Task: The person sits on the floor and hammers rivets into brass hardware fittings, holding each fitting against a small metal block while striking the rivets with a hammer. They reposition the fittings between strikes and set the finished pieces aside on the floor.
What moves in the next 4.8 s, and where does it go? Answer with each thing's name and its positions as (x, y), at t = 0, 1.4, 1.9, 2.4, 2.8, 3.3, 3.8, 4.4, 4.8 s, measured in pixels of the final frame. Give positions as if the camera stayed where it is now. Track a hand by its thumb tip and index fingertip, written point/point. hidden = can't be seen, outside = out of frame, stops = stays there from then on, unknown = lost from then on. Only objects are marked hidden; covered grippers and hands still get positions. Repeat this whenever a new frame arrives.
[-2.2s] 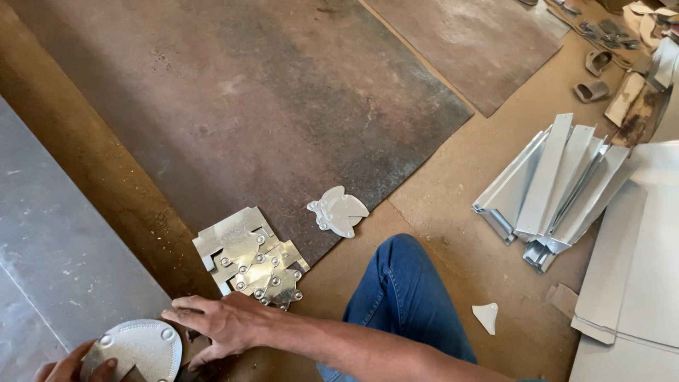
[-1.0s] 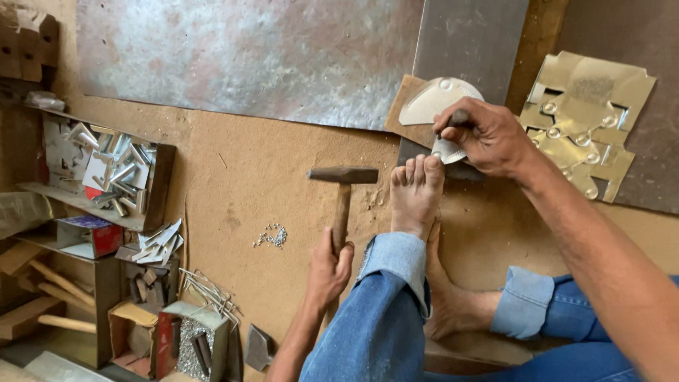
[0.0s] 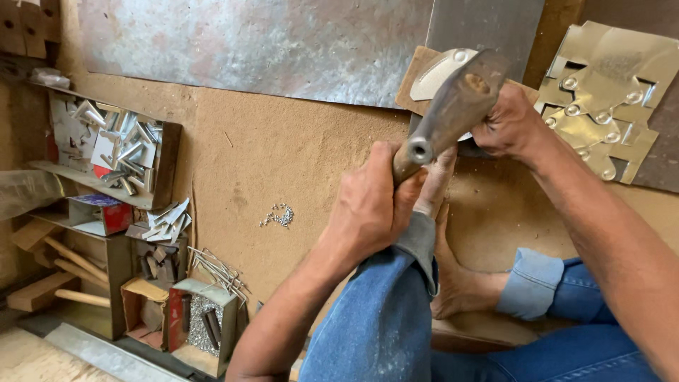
round notched silver plate: (441, 74) (441, 74) (441, 74) (441, 74) (441, 74) (483, 67) (641, 29) outside outside
wooden-handled hammer: (422, 143) (460, 86) hidden hidden hidden (367, 184) (364, 192) stops
dark steel punch chisel: hidden (482, 95) (502, 45) (517, 37) (513, 82) (510, 132) (631, 95) outside outside
left hand: (421, 168)/(403, 150) (432, 145)/(410, 135) (417, 148)/(405, 129) (416, 134)/(403, 122) (447, 151)/(424, 107) (367, 212)/(360, 213) (398, 195)/(392, 196) (397, 193)/(392, 191) (402, 188)/(397, 184)
right hand: (468, 114)/(447, 113) (467, 91)/(458, 81) (478, 46)/(478, 38) (488, 40)/(496, 35) (485, 84)/(481, 68) (495, 131)/(498, 102) (629, 105)/(642, 54) outside outside

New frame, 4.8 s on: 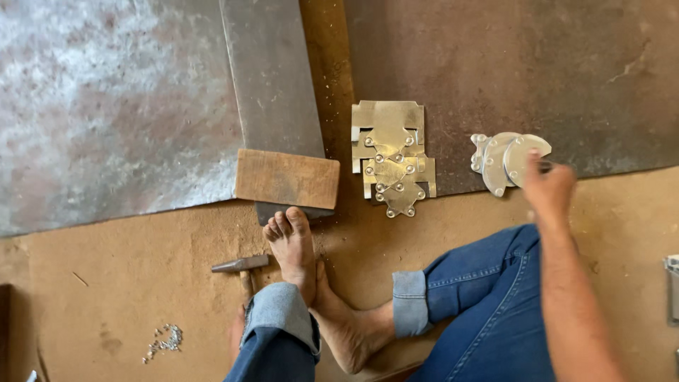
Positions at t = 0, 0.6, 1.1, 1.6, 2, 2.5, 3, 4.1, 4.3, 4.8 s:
wooden-handled hammer: (247, 282) (247, 282) (247, 282) (247, 282) (247, 267) (258, 288) (263, 287) (250, 179) (224, 225) (231, 271)
dark steel punch chisel: (543, 167) (385, 164) (401, 157) (418, 172) (337, 203) (353, 135) (387, 128) (307, 136) (330, 144) (336, 156)
rectangular wooden block: (286, 179) (286, 179) (293, 178) (279, 158) (276, 138) stops
brass hasp plate with star-shaped tab: (388, 127) (388, 127) (390, 120) (376, 115) (294, 159) (290, 164) (292, 166) (292, 166) (292, 166) (286, 163)
left hand: (291, 257)/(287, 255) (251, 305)/(247, 296) (275, 188)/(252, 161) (260, 172)/(234, 159) (242, 254)/(231, 246) (269, 310)/(257, 304) (281, 324)/(274, 316) (247, 253)/(231, 217) (233, 289)/(206, 262) (247, 315)/(229, 294)
right hand: (530, 152)/(531, 173) (378, 165)/(406, 158) (393, 155)/(406, 150) (392, 165)/(398, 164) (314, 192)/(317, 191) (329, 133)/(346, 122) (370, 107)/(373, 123) (287, 130)/(291, 129) (312, 139)/(321, 139) (321, 185)/(323, 132)

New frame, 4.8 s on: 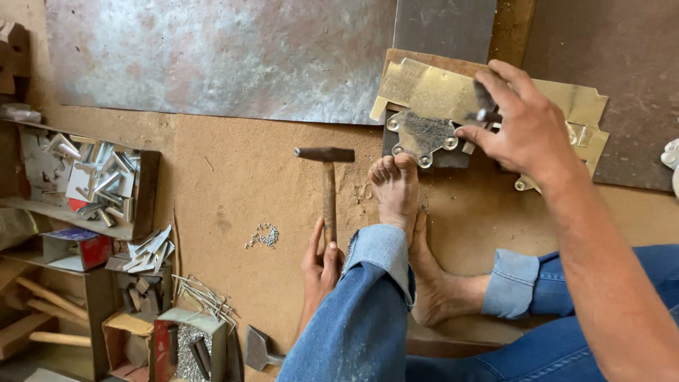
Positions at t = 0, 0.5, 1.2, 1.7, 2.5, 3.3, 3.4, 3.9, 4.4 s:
wooden-handled hammer: (329, 199) (332, 208) (328, 206) (379, 161) (424, 130) (425, 120) (426, 126) (423, 126) (426, 116)
dark steel punch chisel: (487, 108) (499, 82) (557, 72) (459, 92) (461, 104) (456, 96) (455, 96) (458, 93) (457, 86)
brass hasp plate with star-shaped tab: (432, 103) (434, 90) (438, 82) stops
left hand: (334, 244)/(322, 219) (335, 240)/(325, 221) (331, 249)/(320, 229) (347, 230)/(342, 198) (371, 211)/(370, 173) (372, 201)/(370, 165) stops
right hand: (456, 139)/(481, 74) (469, 111)/(491, 49) (557, 47)/(544, 54) (450, 99)/(448, 99) (460, 106)/(445, 106) (453, 104)/(449, 99) (462, 100)/(446, 96) (448, 100)/(443, 95) (449, 92)/(449, 92)

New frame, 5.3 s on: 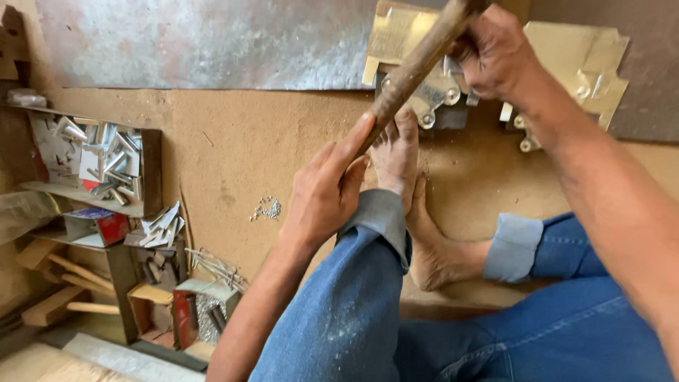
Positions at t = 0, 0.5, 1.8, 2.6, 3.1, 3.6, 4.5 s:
wooden-handled hammer: (412, 70) (412, 72) (387, 88) (400, 81) (404, 83) (402, 82) (411, 65)
dark steel punch chisel: (463, 45) hidden (446, 55) (445, 54) (447, 51) (448, 46) (453, 37)
left hand: (362, 164)/(362, 118) (365, 161)/(361, 118) (357, 172)/(346, 133) (366, 165)/(364, 119) (363, 162)/(359, 117) (365, 160)/(361, 113) (369, 156)/(370, 109)
right hand: (451, 44)/(443, 42) (439, 38)/(446, 36) (445, 65)/(434, 54) (445, 68)/(440, 51) (446, 58)/(438, 50) (436, 59)/(439, 51) (441, 51)/(443, 38)

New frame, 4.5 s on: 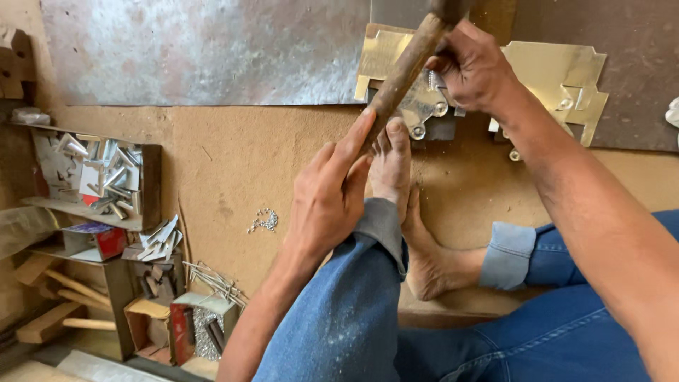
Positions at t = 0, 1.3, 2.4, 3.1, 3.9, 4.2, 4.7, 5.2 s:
wooden-handled hammer: (403, 74) (404, 70) (346, 88) (348, 95) (345, 86) (359, 78) (349, 83) (348, 87)
dark steel punch chisel: (443, 50) (443, 49) (403, 64) (407, 54) hidden hidden hidden hidden
left hand: (365, 162)/(365, 116) (365, 151)/(361, 110) (338, 156)/(324, 114) (338, 156)/(321, 115) (340, 143)/(318, 97) (351, 144)/(333, 101) (347, 144)/(321, 98) (349, 136)/(318, 95)
right hand: (432, 63)/(434, 50) (430, 46)/(434, 35) (396, 82)/(394, 72) (398, 73)/(402, 68) (408, 58)/(405, 59) (402, 57)/(401, 63) (405, 50)/(395, 63) (408, 48)/(401, 60)

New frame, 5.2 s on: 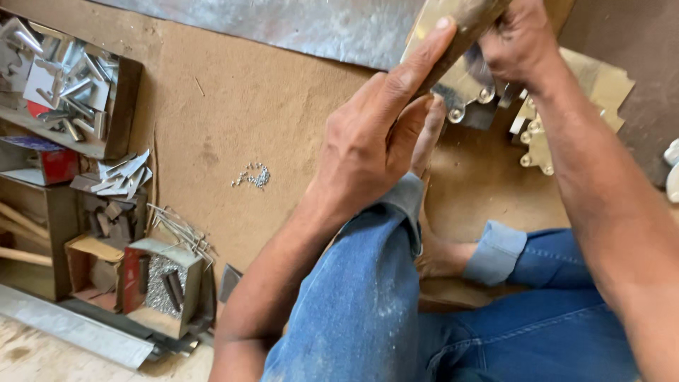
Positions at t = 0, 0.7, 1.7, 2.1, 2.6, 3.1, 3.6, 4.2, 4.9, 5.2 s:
wooden-handled hammer: (463, 32) (419, 41) (468, 34) (457, 43) (446, 30) (458, 20) (461, 14) (464, 10) (475, 14) (347, 145)
dark steel punch chisel: hidden (490, 10) hidden hidden (474, 26) (481, 18) (485, 9) (491, 6) (494, 16) (543, 29)
left hand: (429, 92)/(435, 30) (399, 111)/(388, 62) (412, 129)/(409, 68) (410, 118)/(417, 61) (404, 105)/(413, 50) (416, 99)/(425, 41) (428, 89)/(443, 18) (422, 90)/(430, 32) (432, 87)/(449, 16) (352, 171)/(338, 136)
right hand: (471, 20)/(461, 31) (478, 7)/(474, 11) (459, 51)/(454, 63) (454, 48)/(453, 57) (450, 49)/(452, 31) (455, 42)/(451, 26) (462, 28)/(466, 19) (473, 17)/(466, 6) (465, 13)/(465, 8) (519, 11)/(522, 24)

